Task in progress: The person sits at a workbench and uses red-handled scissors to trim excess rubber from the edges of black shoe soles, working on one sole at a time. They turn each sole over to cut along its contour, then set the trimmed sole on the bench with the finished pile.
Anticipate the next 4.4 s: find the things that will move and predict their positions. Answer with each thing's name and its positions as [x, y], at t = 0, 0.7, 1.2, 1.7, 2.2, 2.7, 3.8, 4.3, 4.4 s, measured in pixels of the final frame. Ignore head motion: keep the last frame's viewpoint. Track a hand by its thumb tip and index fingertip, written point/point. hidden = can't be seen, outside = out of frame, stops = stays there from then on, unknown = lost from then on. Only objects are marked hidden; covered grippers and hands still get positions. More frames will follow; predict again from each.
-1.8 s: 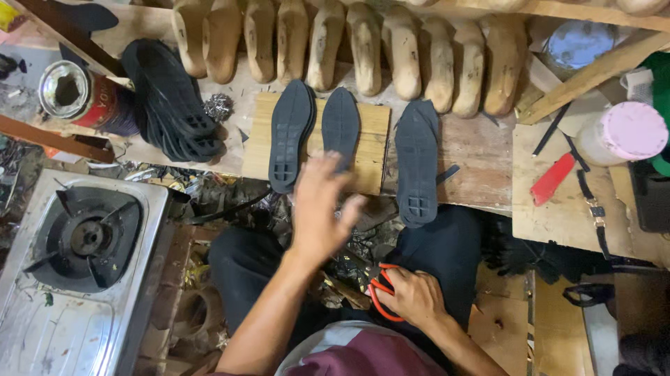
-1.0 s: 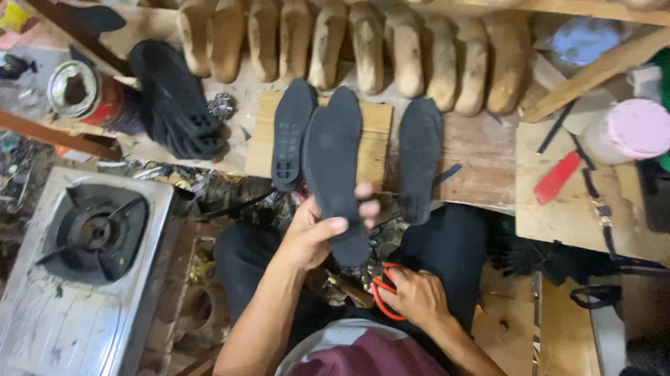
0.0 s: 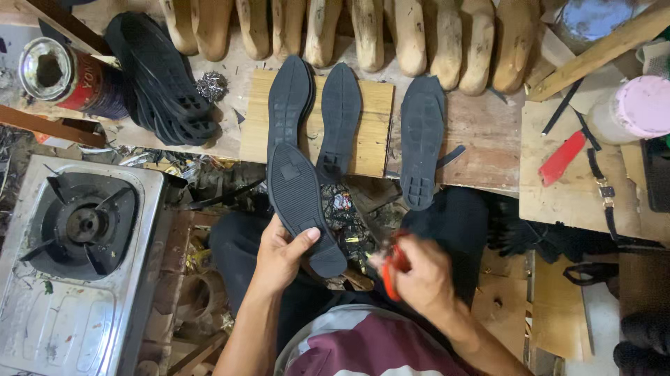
red-handled scissors: [387, 257] [588, 189] [500, 209] [391, 255] [383, 244] [380, 262] [380, 269] [376, 265] [375, 264]
black rubber shoe sole: [303, 209] [297, 214] [290, 196] [300, 202] [294, 199] [275, 185] [291, 189] [307, 196] [310, 195]
black rubber shoe sole: [421, 141] [517, 122] [492, 144] stops
left hand: [314, 231]/[309, 205] [299, 233]/[298, 208] [297, 221]/[288, 189] [309, 227]/[302, 196] [306, 226]/[294, 197] [292, 212]/[281, 184] [309, 215]/[302, 187] [319, 218]/[316, 196] [319, 222]/[315, 198]
right hand: [377, 264]/[393, 254] [570, 165]/[591, 168] [485, 204]/[500, 200] [387, 254]/[379, 247] [366, 263]/[372, 247] [373, 285]/[378, 265] [372, 294]/[387, 278] [368, 282]/[377, 275] [368, 282]/[372, 272]

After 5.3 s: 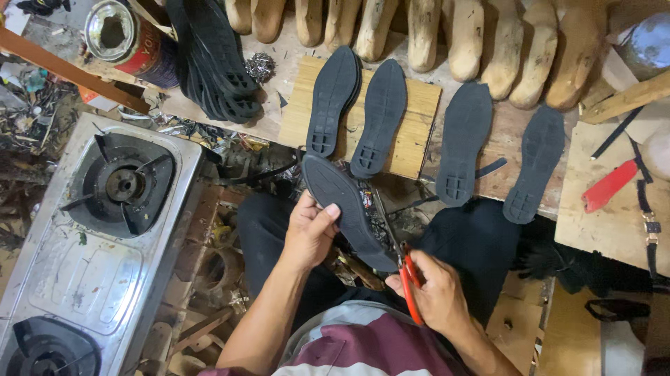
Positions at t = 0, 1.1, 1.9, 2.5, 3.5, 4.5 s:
red-handled scissors: [402, 261] [397, 263] [401, 262] [403, 262] [417, 252] [429, 265]
black rubber shoe sole: [347, 212] [354, 231] [358, 240] [359, 240] [371, 256] [404, 263]
left hand: [335, 206]/[334, 185] [349, 234]/[349, 212] [348, 240]/[353, 215] [349, 243]/[355, 221] [362, 253]/[372, 234] [322, 192]/[291, 161]
right hand: [386, 279]/[404, 268] [379, 278]/[405, 264] [384, 282]/[407, 267] [385, 284]/[409, 268] [399, 274]/[412, 260] [407, 274]/[423, 268]

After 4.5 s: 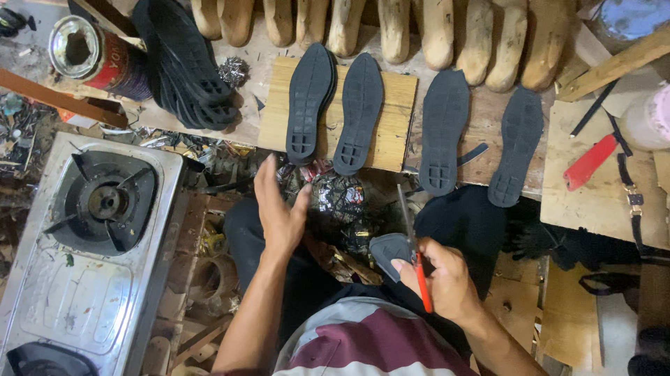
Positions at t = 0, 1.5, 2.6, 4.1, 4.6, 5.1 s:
red-handled scissors: [416, 254] [396, 241] [388, 260] [384, 263] [379, 262] [377, 265]
black rubber shoe sole: [392, 254] [296, 193] [299, 208] [316, 218] [328, 229] [330, 237]
left hand: [306, 190]/[272, 161] [303, 211]/[294, 184] [308, 227]/[306, 206] [308, 227]/[314, 206] [319, 221]/[319, 194] [322, 224]/[322, 191]
right hand: [395, 265]/[410, 257] [377, 261]/[383, 241] [377, 282]/[397, 265] [374, 283]/[388, 267] [367, 279]/[383, 265] [365, 282]/[381, 277]

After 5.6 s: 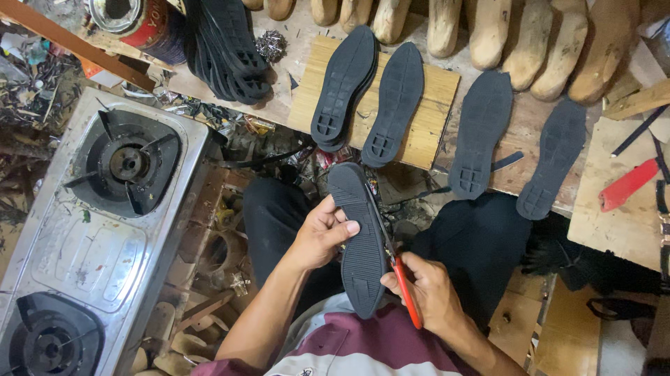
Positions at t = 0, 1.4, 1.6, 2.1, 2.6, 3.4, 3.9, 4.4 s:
red-handled scissors: [395, 261] [397, 254] [404, 261] [402, 258] [422, 271] [396, 249] [392, 251] [405, 243]
black rubber shoe sole: [359, 238] [370, 238] [353, 228] [367, 232] [349, 235] [345, 253] [332, 238] [342, 247]
left hand: [355, 227]/[359, 194] [350, 217]/[359, 207] [340, 221]/[349, 209] [348, 227]/[359, 212] [342, 238]/[352, 216] [300, 186]/[340, 195] [305, 183]/[336, 168] [333, 192]/[365, 187]
right hand: [382, 275]/[395, 277] [376, 267]/[400, 255] [387, 278]/[412, 266] [382, 283]/[405, 253] [413, 299]/[434, 276] [380, 274]/[385, 252] [376, 271]/[397, 264] [391, 266]/[416, 244]

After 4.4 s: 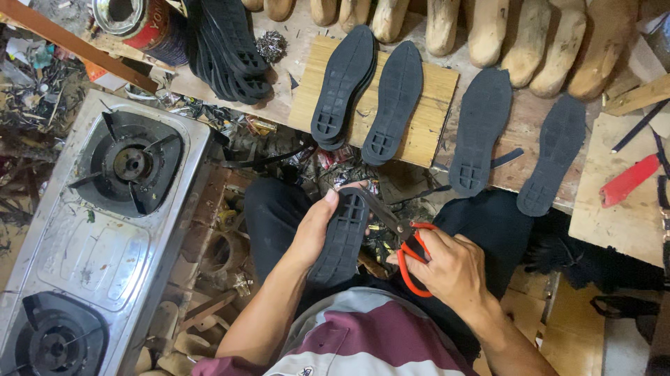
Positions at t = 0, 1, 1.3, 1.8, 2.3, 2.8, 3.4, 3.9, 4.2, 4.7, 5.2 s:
red-handled scissors: [405, 239] [448, 234] [444, 246] [471, 231] [487, 239] [475, 233] [489, 246] [488, 247] [487, 247] [478, 244] [469, 241]
black rubber shoe sole: [341, 238] [423, 127] [411, 105] [419, 108] stops
black rubber shoe sole: [342, 85] [342, 85] [342, 85] [342, 85] [342, 85] [346, 85] [403, 108] [403, 108] [403, 108] [403, 108] [398, 101]
black rubber shoe sole: [479, 132] [479, 132] [479, 132] [479, 132] [479, 132] [479, 132] [484, 129] [479, 91] [484, 128] [450, 121] [448, 120]
left hand: [333, 189]/[365, 184] [368, 176]/[323, 145] [401, 154]/[375, 140] [400, 159]/[393, 132] [483, 206]/[485, 171] [340, 141]/[327, 111] [470, 201]/[494, 171] [461, 150]/[462, 130] [478, 194]/[489, 177] [432, 188]/[438, 168] [415, 169]/[414, 146]
right hand: [392, 262]/[416, 240] [432, 247]/[446, 245] [431, 260]/[442, 258] [451, 239]/[467, 237] [461, 246]/[473, 238] [452, 244]/[461, 236] [464, 251]/[473, 243] [465, 253]/[471, 246] [464, 254]/[471, 247] [456, 251]/[462, 246] [448, 249]/[455, 243]

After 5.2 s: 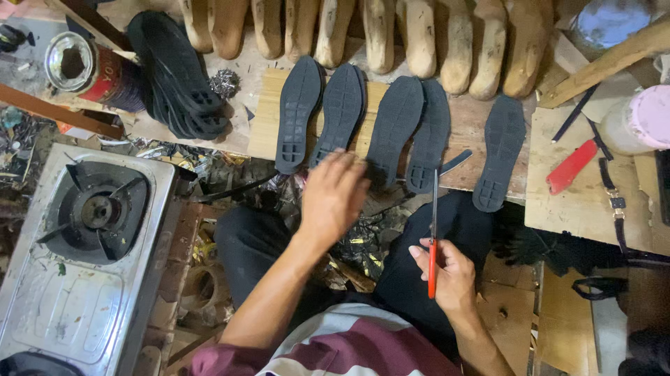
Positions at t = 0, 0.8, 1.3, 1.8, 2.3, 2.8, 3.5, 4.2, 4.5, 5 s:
red-handled scissors: [433, 240] [431, 241] [395, 252] [385, 252] [378, 262] [379, 265] [378, 270] [377, 273] [375, 278] [374, 271]
black rubber shoe sole: [339, 118] [382, 120] [306, 188] [278, 183] [273, 191] [273, 192] [290, 202] [303, 215] [296, 211] [321, 234]
left hand: [366, 178]/[361, 157] [342, 162]/[347, 136] [312, 216]/[319, 192] [299, 201]/[296, 178] [298, 213]/[296, 192] [299, 217]/[296, 194] [305, 235]/[308, 208] [317, 229]/[318, 210] [305, 224]/[304, 198] [330, 249]/[334, 229]
right hand: [414, 251]/[422, 245] [411, 252]/[418, 245] [380, 267]/[396, 266] [373, 274]/[388, 256] [362, 281]/[380, 260] [368, 280]/[382, 268] [366, 292]/[386, 271] [364, 291]/[379, 282] [365, 299]/[375, 279] [366, 286]/[375, 273]

